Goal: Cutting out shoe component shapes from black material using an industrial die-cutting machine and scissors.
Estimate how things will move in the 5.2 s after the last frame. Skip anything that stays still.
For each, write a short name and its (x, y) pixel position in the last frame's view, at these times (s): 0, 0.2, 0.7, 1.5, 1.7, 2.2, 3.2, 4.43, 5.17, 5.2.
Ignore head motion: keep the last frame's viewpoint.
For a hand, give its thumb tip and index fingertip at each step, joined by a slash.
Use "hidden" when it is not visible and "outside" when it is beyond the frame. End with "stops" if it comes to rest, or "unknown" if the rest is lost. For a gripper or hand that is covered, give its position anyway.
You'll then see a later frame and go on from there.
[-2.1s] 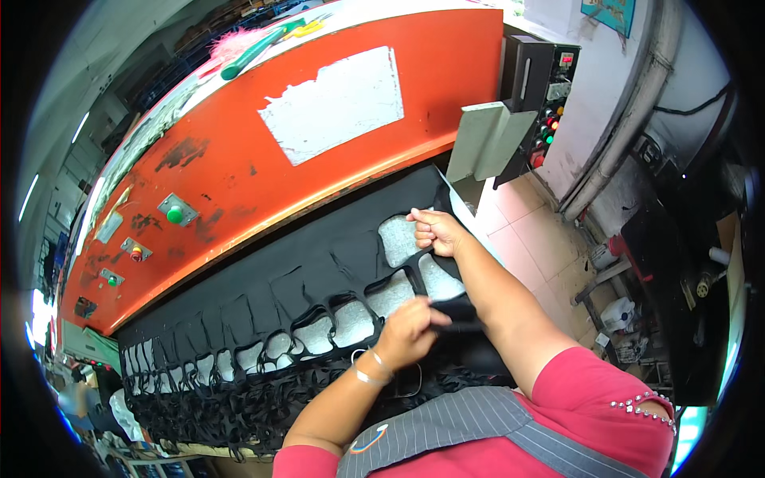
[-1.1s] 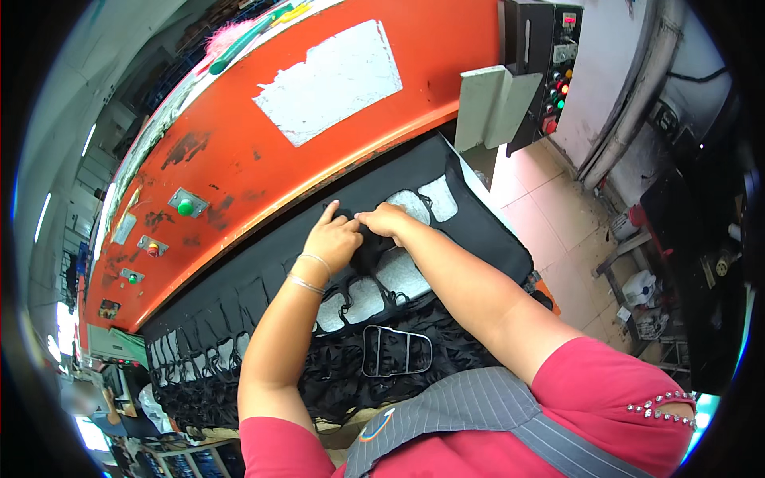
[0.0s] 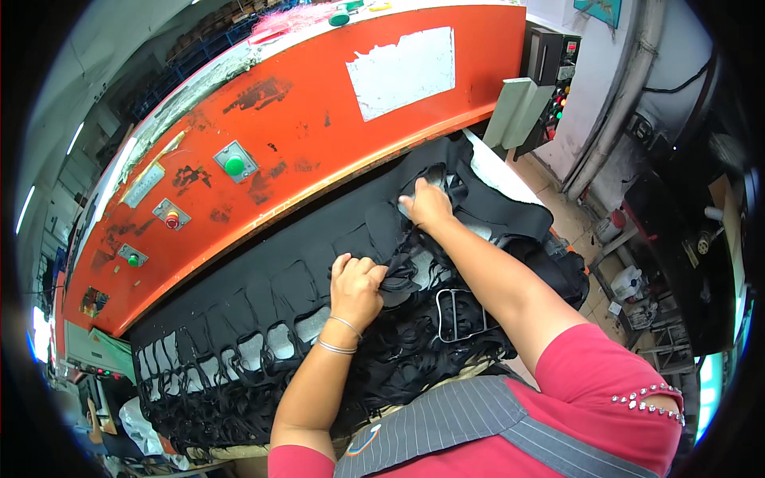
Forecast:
stack of black cut fabric pieces: (394, 277) (394, 277) (349, 303) (407, 230) (444, 262) (321, 293) (340, 276) (260, 359) (294, 307) (305, 290)
left hand: (372, 283)/(385, 273) (374, 275)/(383, 270) (333, 312)/(336, 299) (406, 232)/(397, 219) (432, 284)/(432, 266) (297, 290)/(310, 278) (332, 270)/(336, 266) (266, 376)/(238, 341) (275, 322)/(280, 300) (286, 303)/(293, 282)
right hand: (400, 198)/(419, 190) (405, 218)/(418, 210) (407, 185)/(424, 165) (410, 213)/(397, 212) (409, 206)/(405, 212) (352, 236)/(371, 231) (352, 253)/(360, 245) (314, 246)/(335, 229) (322, 258)/(318, 249) (327, 255)/(322, 246)

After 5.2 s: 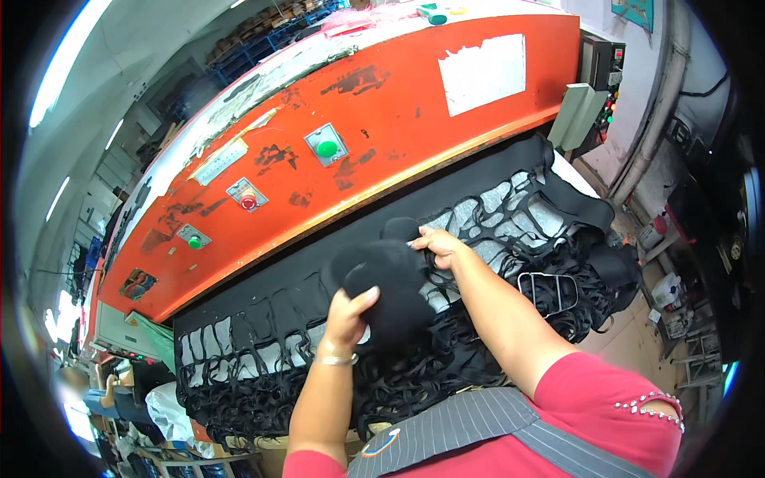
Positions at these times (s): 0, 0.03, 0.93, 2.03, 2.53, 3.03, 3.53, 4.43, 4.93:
stack of black cut fabric pieces: (385, 287) (398, 270) (391, 340) (395, 357) (401, 387) (418, 391) (407, 382) (400, 360) (419, 368)
yellow-handled scissors: (455, 11) (455, 11) (455, 11) (455, 11) (455, 11) (455, 11) (455, 11) (455, 11) (494, 5)
left hand: (378, 295)/(379, 276) (392, 276)/(393, 258) (383, 351)/(376, 336) (385, 366)/(380, 350) (393, 392)/(392, 378) (400, 401)/(401, 385) (393, 392)/(390, 365) (387, 379)/(386, 350) (409, 389)/(391, 354)
right hand: (409, 242)/(403, 235) (415, 240)/(408, 231) (385, 241)/(391, 246) (401, 265)/(402, 256) (375, 278)/(384, 260) (350, 324)/(354, 300) (164, 237)/(159, 200) (297, 33)/(298, 18) (435, 16)/(446, 14)

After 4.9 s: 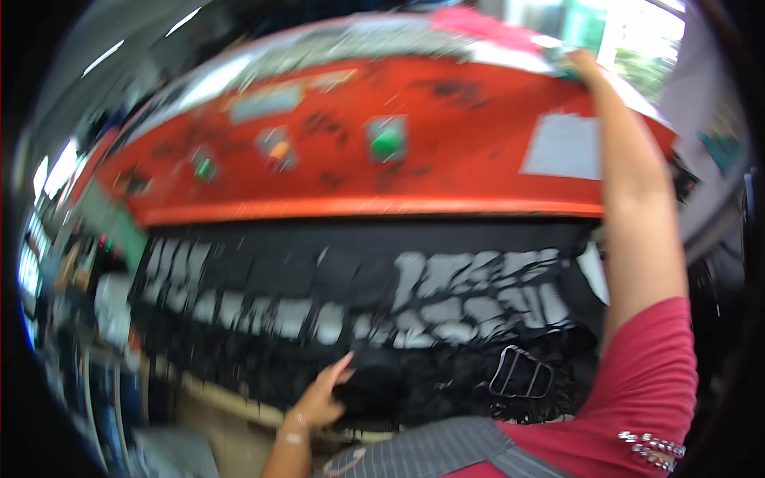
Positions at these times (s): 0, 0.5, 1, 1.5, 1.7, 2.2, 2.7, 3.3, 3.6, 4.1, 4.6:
stack of black cut fabric pieces: (377, 392) (387, 414) (373, 407) (363, 409) (367, 412) (375, 417) (382, 418) (369, 425) (252, 395) (246, 368) (231, 356)
yellow-handled scissors: (618, 78) (650, 105) (669, 126) (453, 360) (434, 363) (409, 357) (408, 361) (407, 360) (420, 381) (391, 359) (391, 359)
left hand: (357, 406)/(357, 367) (354, 422)/(375, 405) (361, 417)/(363, 403) (355, 411)/(352, 400) (356, 414)/(356, 406) (362, 417)/(365, 411) (367, 419)/(374, 414) (349, 427)/(359, 423) (268, 420)/(239, 389) (236, 389)/(243, 355) (229, 370)/(234, 339)
right hand: (556, 63)/(566, 67) (601, 76)/(612, 85) (658, 129)/(653, 132) (451, 369)/(453, 383) (409, 361)/(429, 381) (389, 364)/(407, 383) (398, 361)/(405, 388) (394, 375)/(419, 388) (406, 402)/(412, 371) (286, 353)/(294, 350) (249, 352)/(255, 341)

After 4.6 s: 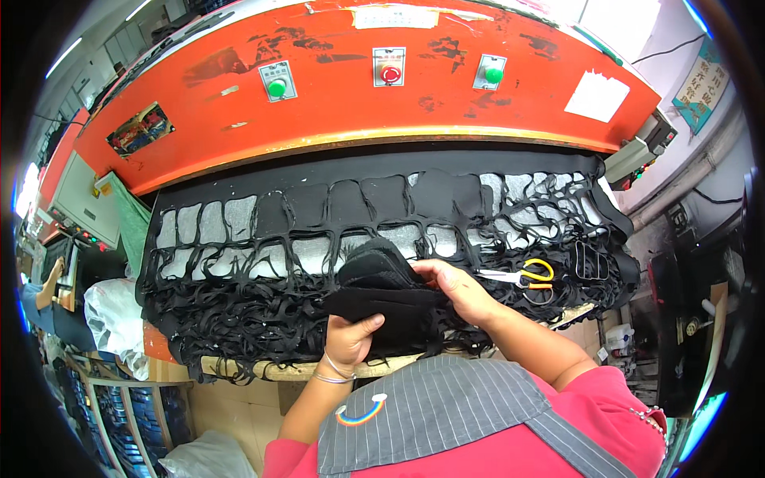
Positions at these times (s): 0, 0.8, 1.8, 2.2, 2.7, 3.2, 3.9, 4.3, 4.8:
stack of black cut fabric pieces: (382, 301) (432, 309) (486, 199) (468, 222) (423, 256) (430, 305) (398, 302) (460, 269) (466, 293)
left hand: (383, 321)/(370, 281) (412, 322)/(428, 298) (484, 176)/(503, 167) (443, 229)/(462, 217) (410, 275)/(424, 257) (413, 323)/(431, 307) (411, 326)/(388, 288) (453, 296)/(459, 266) (462, 313)/(464, 292)
right hand: (439, 272)/(409, 270) (465, 182)/(484, 180) (495, 165)/(485, 161) (486, 170)/(482, 172) (448, 181)/(458, 163) (405, 235)/(399, 207) (426, 196)/(423, 189) (464, 255)/(453, 242) (538, 250)/(538, 241)

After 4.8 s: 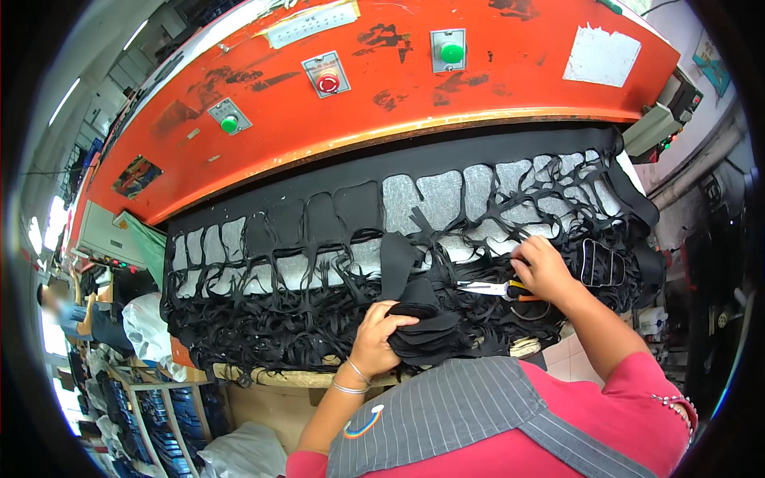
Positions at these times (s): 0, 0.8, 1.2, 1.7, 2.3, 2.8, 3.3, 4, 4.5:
stack of black cut fabric pieces: (418, 320) (393, 297) (394, 302) (374, 301) (375, 302) (384, 304) (374, 304) stops
yellow-handled scissors: (507, 290) (507, 290) (507, 290) (497, 274) (464, 236) (436, 223) (444, 280) (417, 258) (416, 254)
left hand: (415, 340)/(414, 321) (395, 311)/(389, 292) (391, 312)/(391, 294) (375, 306)/(367, 289) (377, 311)/(372, 293) (384, 315)/(379, 294) (376, 311)/(371, 292) (377, 316)/(374, 294) (375, 319)/(372, 295)
right hand: (516, 267)/(516, 256) (404, 280)/(396, 271) (460, 243)/(448, 232) (530, 293)/(526, 273) (462, 268)/(477, 265) (444, 250)/(455, 242) (458, 284)/(473, 315) (432, 258)/(449, 299) (433, 258)/(456, 290)

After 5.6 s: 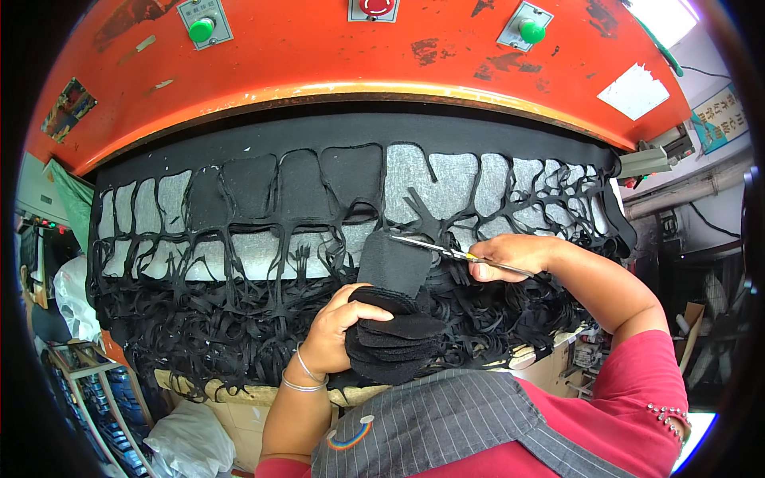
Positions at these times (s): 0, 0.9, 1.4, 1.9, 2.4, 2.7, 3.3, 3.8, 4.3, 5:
stack of black cut fabric pieces: (392, 332) (390, 333) (388, 333) (394, 331) (394, 333) (396, 333) (395, 334) (409, 392) (458, 450) (471, 462)
yellow-handled scissors: (461, 256) (439, 261) (440, 258) (443, 255) (434, 256) (436, 255) (434, 263) (492, 298) (512, 376) (515, 385)
right hand: (470, 273)/(483, 272) (446, 273)/(457, 284) (452, 277)/(463, 284) (461, 257)/(472, 285) (445, 263)/(464, 282) (450, 267)/(458, 279) (436, 271)/(460, 290) (507, 326)/(492, 315) (538, 416)/(501, 373) (542, 421)/(483, 383)

